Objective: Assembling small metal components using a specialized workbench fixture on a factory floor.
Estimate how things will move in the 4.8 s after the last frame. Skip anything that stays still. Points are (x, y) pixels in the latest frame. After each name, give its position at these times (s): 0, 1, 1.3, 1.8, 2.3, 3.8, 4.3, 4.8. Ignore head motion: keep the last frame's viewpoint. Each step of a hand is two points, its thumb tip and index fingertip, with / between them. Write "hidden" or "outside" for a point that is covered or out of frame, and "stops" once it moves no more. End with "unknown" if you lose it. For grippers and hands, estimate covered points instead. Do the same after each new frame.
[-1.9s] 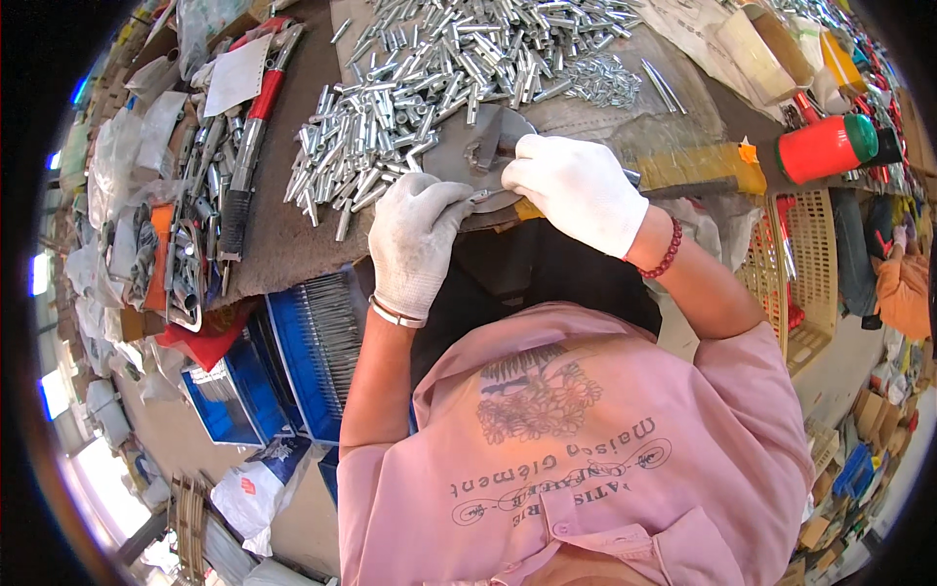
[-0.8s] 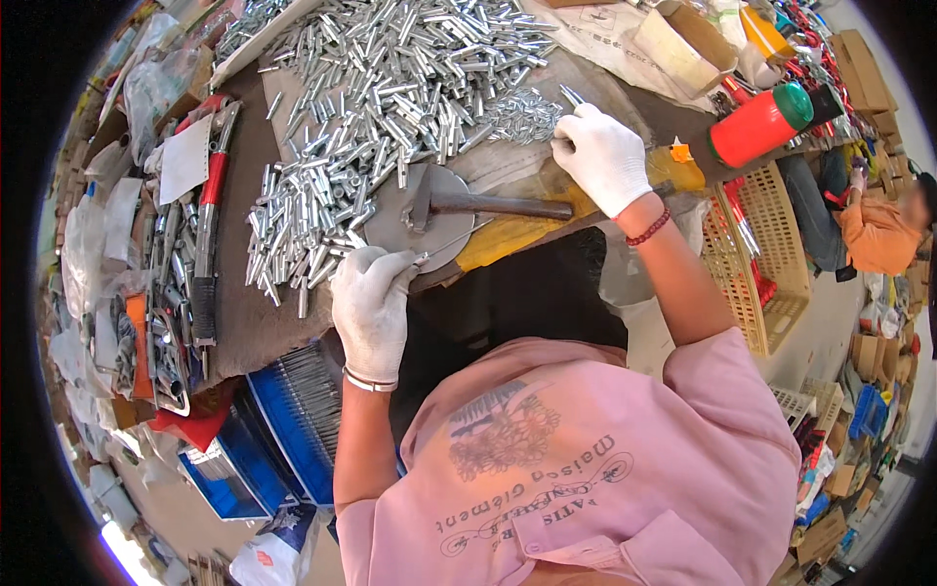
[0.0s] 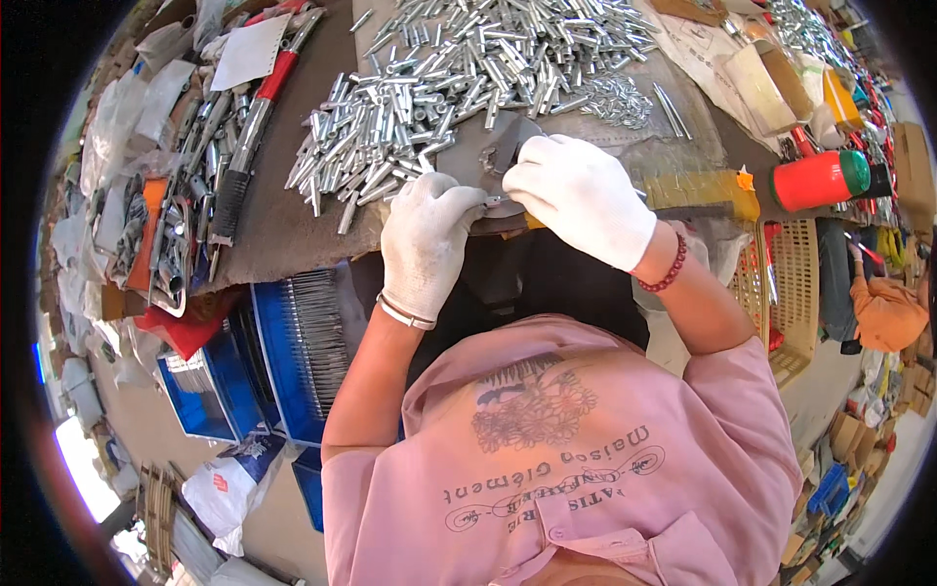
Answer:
hammer with dark handle: (512, 146) (512, 146) (512, 146) (551, 164) (539, 162) stops
silver metal sleeve: (490, 202) hidden hidden (489, 200) (490, 198) (320, 353) hidden hidden
thin metal rod: (507, 199) hidden hidden (534, 196) (531, 194) hidden hidden hidden
left hand: (476, 209)/(479, 199) (466, 208)/(466, 202) (465, 204)/(465, 194) (477, 208)/(477, 196) (476, 206)/(475, 196) (329, 353)/(318, 353) (322, 328)/(313, 334) (326, 236)/(306, 225)
right hand: (522, 192)/(521, 186) (489, 208)/(493, 206) (482, 207)/(490, 201) (586, 199)/(568, 161) (574, 196)/(554, 156) (547, 198)/(533, 159) (557, 198)/(539, 164) (532, 230)/(518, 216)

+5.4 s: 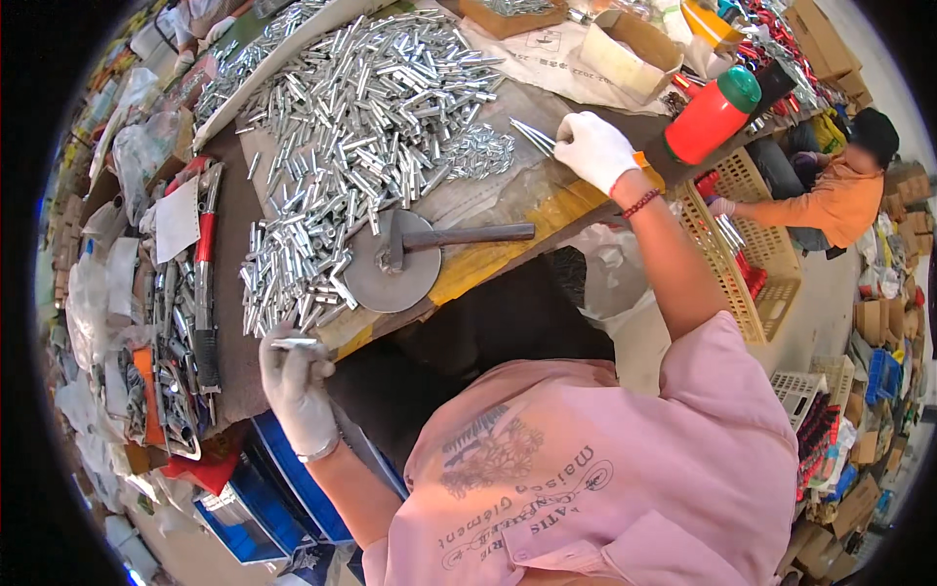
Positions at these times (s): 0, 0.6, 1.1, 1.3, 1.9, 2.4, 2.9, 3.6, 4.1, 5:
hammer with dark handle: (442, 237) (442, 237) (442, 237) (442, 237) (442, 237) (442, 237) (442, 237) (442, 237) (428, 249) (415, 287)
silver metal sleeve: (297, 341) (383, 292) (392, 296) (394, 296) (388, 303) (390, 300) (396, 295) (394, 293) (394, 295) (391, 305)
thin metal rod: (539, 135) (479, 204) (415, 286) (413, 284) (409, 290) (424, 279) (419, 279) (421, 277) (422, 276) (417, 298)
left hand: (295, 345)/(287, 323) (382, 299)/(378, 290) (389, 304)/(383, 297) (386, 306)/(381, 298) (381, 313)/(376, 303) (384, 311)/(379, 302) stops
right hand: (560, 145)/(566, 141) (568, 133)/(564, 123) (436, 272)/(436, 272) (431, 272)/(433, 273) (424, 273)/(423, 269) (520, 163)/(525, 160) (433, 257)/(429, 255) (415, 280)/(405, 272) (471, 268)/(436, 244) (460, 285)/(420, 284)

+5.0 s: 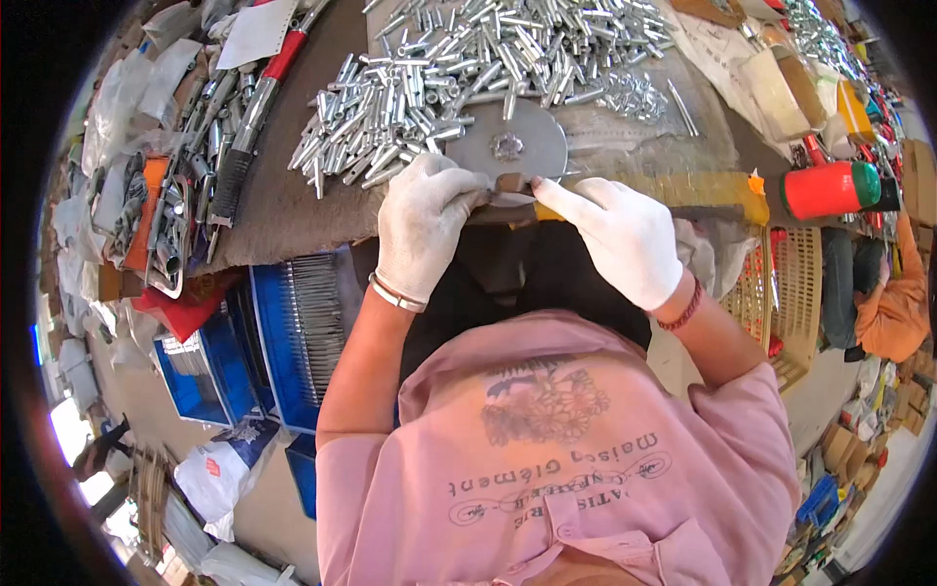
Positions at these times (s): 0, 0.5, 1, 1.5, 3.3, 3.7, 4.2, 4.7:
hammer with dark handle: (527, 188) (566, 142) stops
silver metal sleeve: (485, 195) (495, 188) (495, 187) (381, 223) hidden hidden hidden hidden
thin metal rod: (515, 201) (529, 186) (520, 230) (423, 271) hidden hidden hidden hidden
silver metal sleeve: hidden hidden hidden hidden hidden (464, 100) (495, 183) (492, 173)
thin metal rod: (685, 107) (685, 107) (685, 107) (685, 107) (685, 107) (684, 97) (623, 121) (525, 169)
left hand: (482, 196)/(479, 185) (483, 197)/(480, 184) (476, 222)/(455, 175) (399, 249)/(364, 220) (488, 102)/(494, 64) (466, 96)/(446, 56) (487, 195)/(492, 180) (485, 180)/(481, 172)
right hand: (576, 209)/(540, 187) (558, 198)/(571, 187) (533, 261)/(528, 252) (557, 200)/(542, 158) (685, 128)/(691, 128) (689, 118)/(699, 120) (698, 140)/(698, 135) (561, 178)/(559, 171)

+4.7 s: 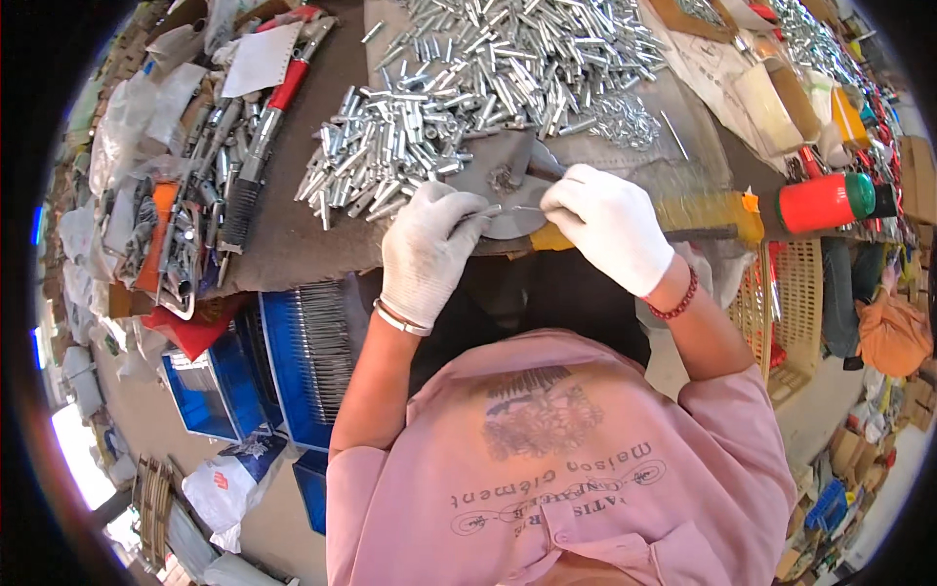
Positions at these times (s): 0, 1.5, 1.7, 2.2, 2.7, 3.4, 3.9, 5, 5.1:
hammer with dark handle: (545, 168) (545, 168) (545, 168) (545, 168) (545, 168) (545, 168) (545, 168) (508, 205) (519, 212)
silver metal sleeve: (490, 211) (491, 230) (499, 220) (496, 234) hidden hidden (487, 224) hidden hidden
thin metal rod: (521, 208) (525, 224) (546, 210) hidden hidden hidden hidden hidden hidden
left hand: (485, 218)/(480, 211) (480, 240)/(483, 226) (489, 230)/(492, 215) (490, 244)/(493, 235) (483, 226)/(484, 218) (482, 228)/(480, 223) (481, 232)/(482, 222) (465, 224)/(467, 215) (462, 224)/(464, 217)
right hand: (556, 213)/(554, 207) (561, 216)/(560, 207) (663, 161)/(669, 159) (637, 169)/(647, 170) (502, 226)/(507, 220) (497, 224)/(502, 216) (543, 205)/(544, 201) (539, 235)/(516, 197) (541, 233)/(525, 198)

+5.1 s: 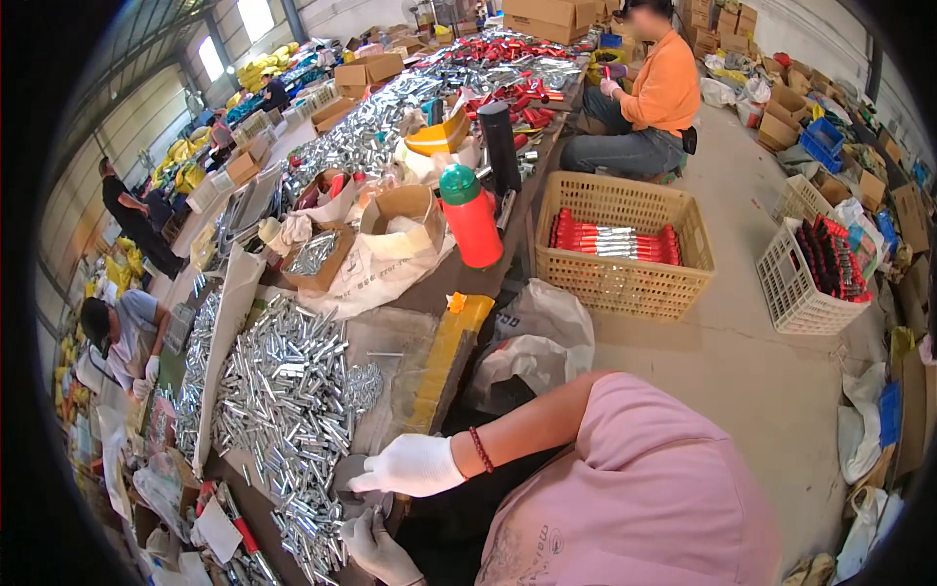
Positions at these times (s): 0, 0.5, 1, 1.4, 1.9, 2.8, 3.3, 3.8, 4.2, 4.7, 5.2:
hammer with dark handle: (366, 495) (357, 482) (359, 463) (373, 450) stops
silver metal sleeve: hidden (383, 501) (384, 501) (388, 505) (381, 496) (348, 525) (350, 516) outside outside hidden hidden
thin metal rod: hidden (392, 478) (389, 478) (401, 495) (413, 500) (390, 538) (395, 531) outside hidden hidden hidden
left hand: (376, 518)/(371, 515) (385, 507)/(379, 503) (385, 507)/(377, 503) (389, 514)/(377, 506) (404, 515)/(373, 505) (386, 542)/(351, 534) (390, 532)/(349, 523) outside outside outside outside
right hand: (390, 488)/(363, 486) (394, 472)/(364, 474) (385, 458)/(360, 456) (416, 484)/(413, 477) (430, 510)/(420, 503) (428, 552)/(413, 545) (432, 543)/(416, 537) (447, 552)/(429, 549) (442, 549)/(437, 551) (435, 539)/(433, 539) (440, 541)/(438, 543)

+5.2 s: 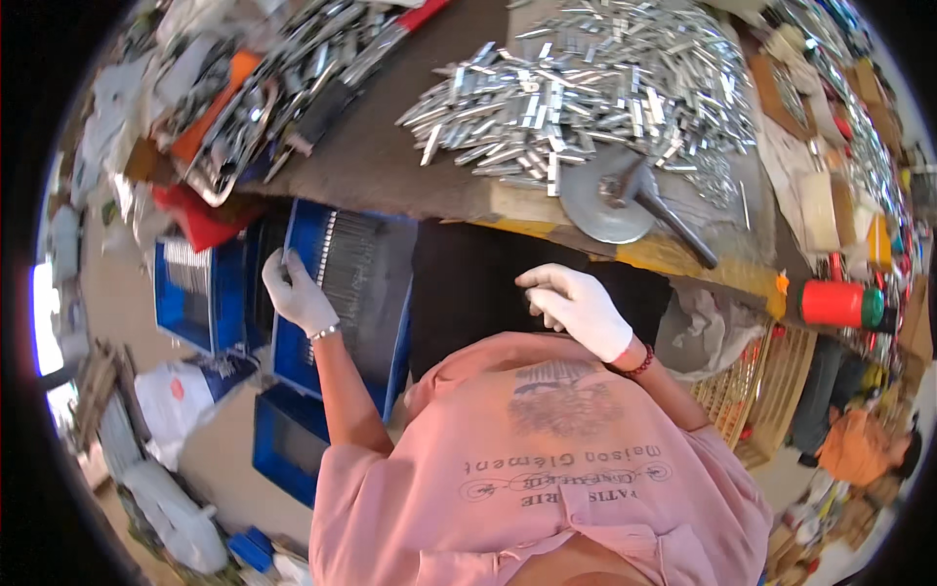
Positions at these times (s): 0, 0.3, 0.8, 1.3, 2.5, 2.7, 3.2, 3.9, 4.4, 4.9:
silver metal sleeve: hidden hidden (548, 173) (590, 217) (588, 220) (587, 220) (586, 221) (586, 221) (586, 222) (596, 222)
thin metal rod: (745, 205) (745, 205) (745, 205) hidden (603, 224) (602, 224) (629, 229) (627, 229) (626, 229) (612, 224)
left hand: (297, 252)/(285, 251) (541, 192)/(523, 145) (552, 173)/(544, 130) (582, 220)/(586, 211) (577, 220)/(582, 209) (577, 223)/(582, 212) (573, 226)/(579, 215) (572, 226)/(580, 216) (571, 226)/(581, 216) (583, 223)/(588, 216)
right hand: (536, 294)/(523, 284) (561, 298)/(549, 293) (731, 238)/(733, 234) (714, 201)/(717, 195) (623, 229)/(624, 226) (624, 231)/(625, 230) (727, 218)/(732, 216) (714, 213)/(720, 213) (717, 214)/(721, 214) (634, 222)/(639, 223)

